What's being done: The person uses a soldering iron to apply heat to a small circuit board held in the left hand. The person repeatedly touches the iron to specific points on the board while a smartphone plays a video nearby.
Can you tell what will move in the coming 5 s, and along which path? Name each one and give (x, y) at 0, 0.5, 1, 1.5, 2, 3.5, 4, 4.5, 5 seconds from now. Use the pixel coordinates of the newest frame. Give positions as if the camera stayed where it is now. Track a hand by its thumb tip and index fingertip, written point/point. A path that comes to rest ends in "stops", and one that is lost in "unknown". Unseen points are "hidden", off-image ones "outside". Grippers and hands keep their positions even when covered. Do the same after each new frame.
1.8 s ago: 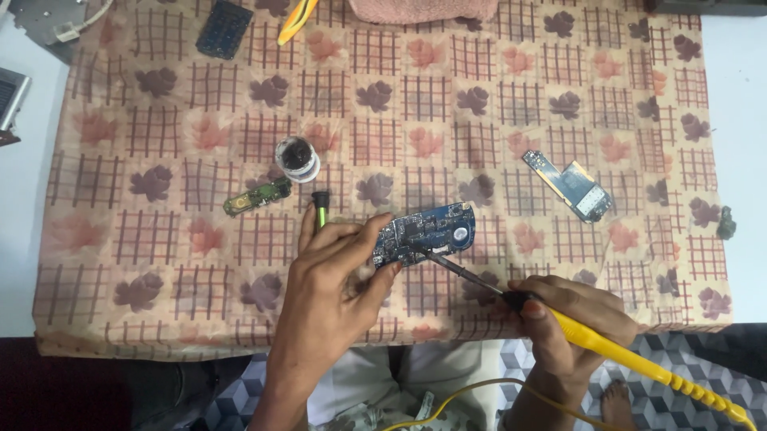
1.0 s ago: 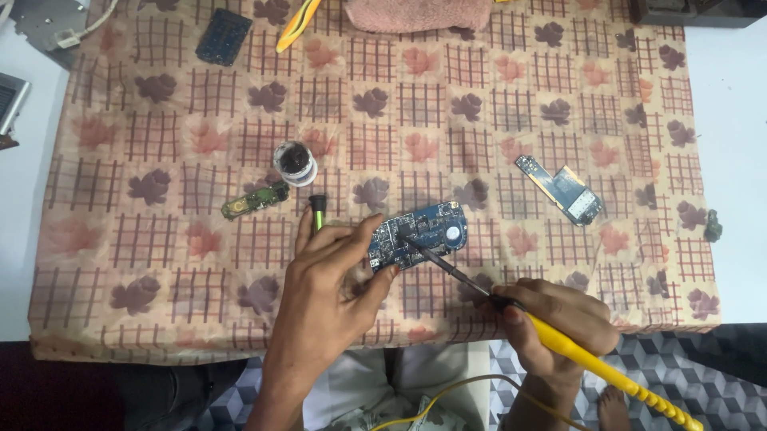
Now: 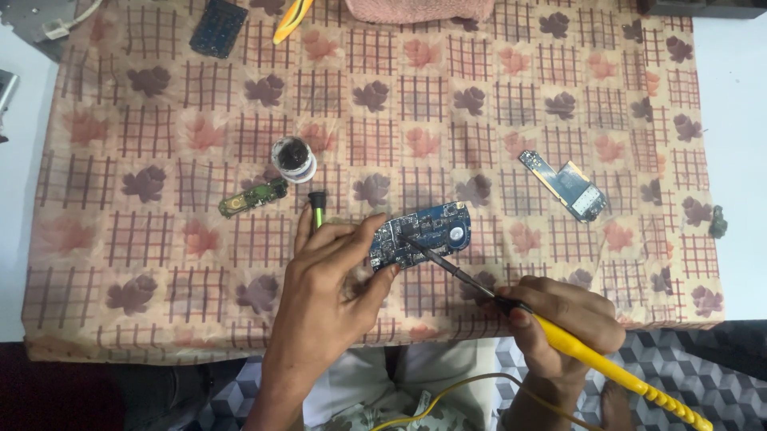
yellow soldering iron: (556, 338) (547, 338) (577, 331) (580, 330) (564, 327) (577, 323) stops
left hand: (391, 272)/(383, 215) (387, 272)/(380, 215) (388, 268)/(383, 210) (387, 266)/(380, 206) (385, 272)/(383, 205) (367, 258)/(386, 213) (364, 262)/(391, 219) stops
right hand: (516, 307)/(514, 284) (496, 311)/(497, 285) (536, 304)/(537, 287) (542, 298)/(535, 292) (518, 304)/(512, 294) (536, 290)/(529, 289) stops

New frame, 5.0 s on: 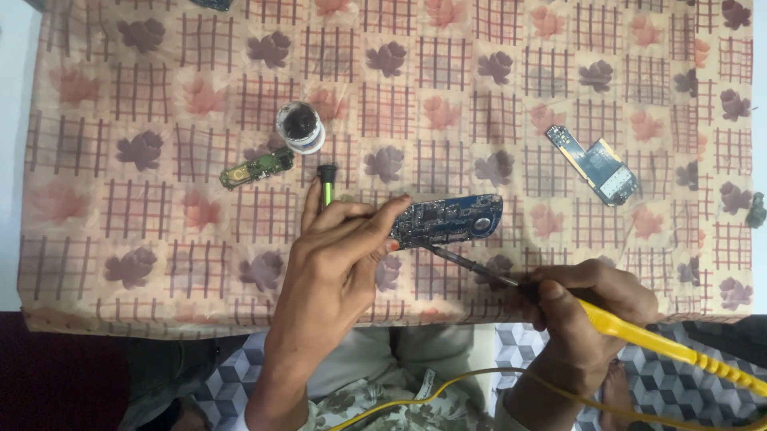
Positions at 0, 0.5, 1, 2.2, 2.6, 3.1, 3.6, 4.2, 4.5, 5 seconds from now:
yellow soldering iron: (598, 317) (591, 321) (605, 320) (607, 320) (626, 311) (613, 318) (610, 319) (618, 319) (611, 320) (618, 317)
left hand: (375, 240)/(408, 196) (378, 242)/(409, 195) (396, 243)/(400, 182) (402, 250)/(400, 195) stops
right hand: (559, 280)/(547, 280) (549, 287)/(540, 285) (569, 285)/(549, 287) (569, 280)/(557, 285) (586, 277)/(570, 285) (575, 280)/(564, 283) stops

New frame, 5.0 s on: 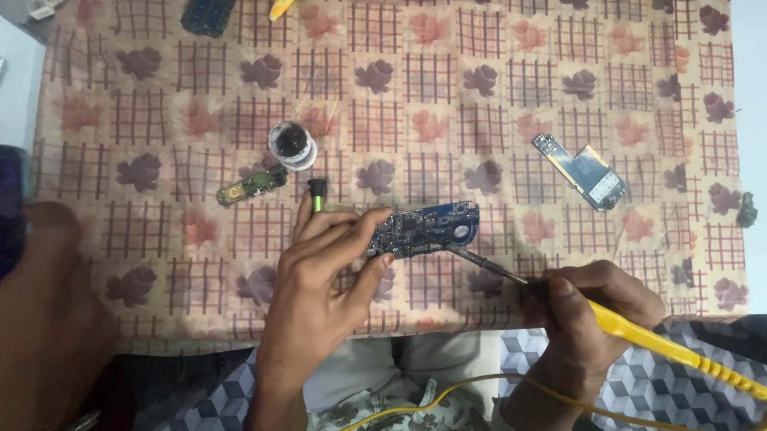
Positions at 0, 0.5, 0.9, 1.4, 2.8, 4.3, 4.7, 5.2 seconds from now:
right hand: (564, 282)/(553, 285) (561, 285)/(551, 285) (546, 286)/(542, 286) (560, 288)/(549, 286) (568, 284)/(556, 285) (564, 289)/(554, 287) (552, 291)/(549, 288) (561, 285)/(552, 284)

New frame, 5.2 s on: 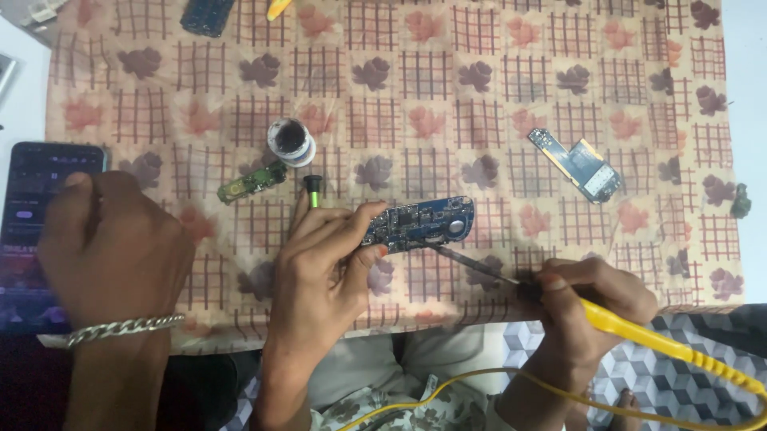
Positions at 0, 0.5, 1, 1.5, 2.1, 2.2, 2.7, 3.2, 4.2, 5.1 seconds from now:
yellow soldering iron: (599, 317) (598, 318) (618, 316) (601, 323) (617, 325) (619, 322) (616, 325) stops
right hand: (562, 277)/(553, 275) (565, 278)/(557, 273) (577, 276)/(564, 272) (554, 291)/(547, 285) (578, 281)/(568, 284) (582, 280)/(571, 281) (578, 284)/(566, 287) (569, 285)/(561, 281) (579, 282)/(565, 280) (576, 286)/(562, 281)

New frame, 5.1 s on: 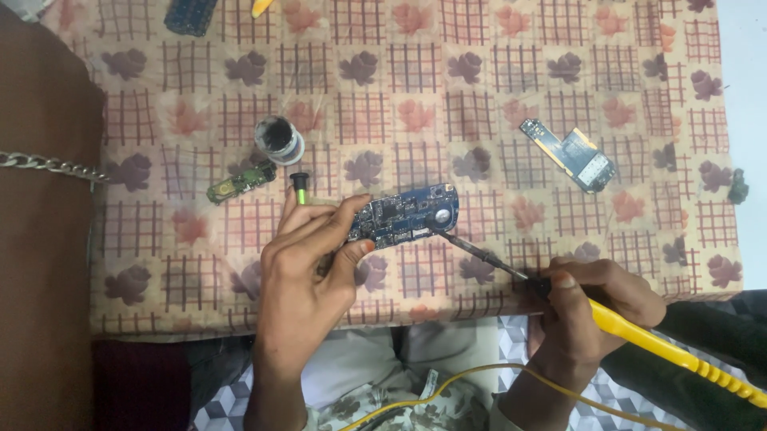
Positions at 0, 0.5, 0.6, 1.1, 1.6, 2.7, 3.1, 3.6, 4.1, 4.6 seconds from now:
yellow soldering iron: (604, 320) (599, 318) (612, 311) (566, 314) (569, 315) (577, 320) (586, 321) (575, 312) (573, 313) (582, 307)
right hand: (566, 279)/(554, 275) (563, 280)/(554, 276) (569, 276)/(564, 274) (527, 276)/(526, 281) (537, 273)/(531, 275) (542, 273)/(534, 279) (542, 274)/(540, 277) (530, 277)/(530, 277) (527, 276)/(528, 281) (548, 271)/(539, 275)

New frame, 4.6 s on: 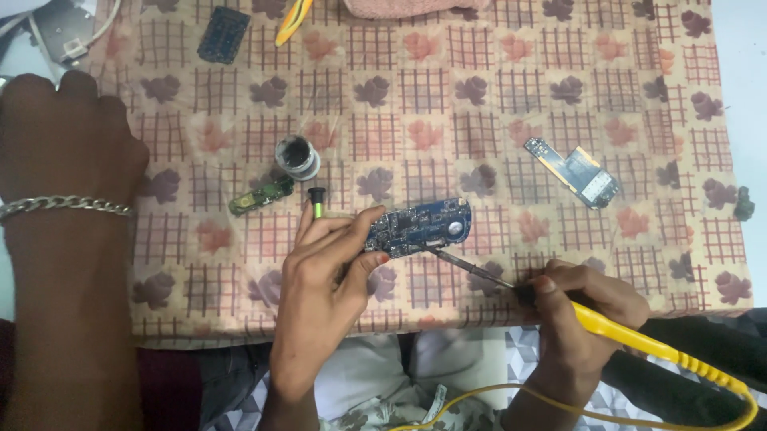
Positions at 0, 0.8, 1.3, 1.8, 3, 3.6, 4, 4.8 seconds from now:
yellow soldering iron: (590, 320) (597, 310) (612, 308) (609, 310) (609, 323) (601, 321) (594, 321) (568, 318)
right hand: (554, 284)/(547, 287) (563, 277)/(557, 281) (576, 274)/(591, 270) (562, 273)/(573, 274) (568, 290)/(559, 289) (553, 284)/(549, 287) (551, 285)/(543, 291) (524, 293)/(527, 283)

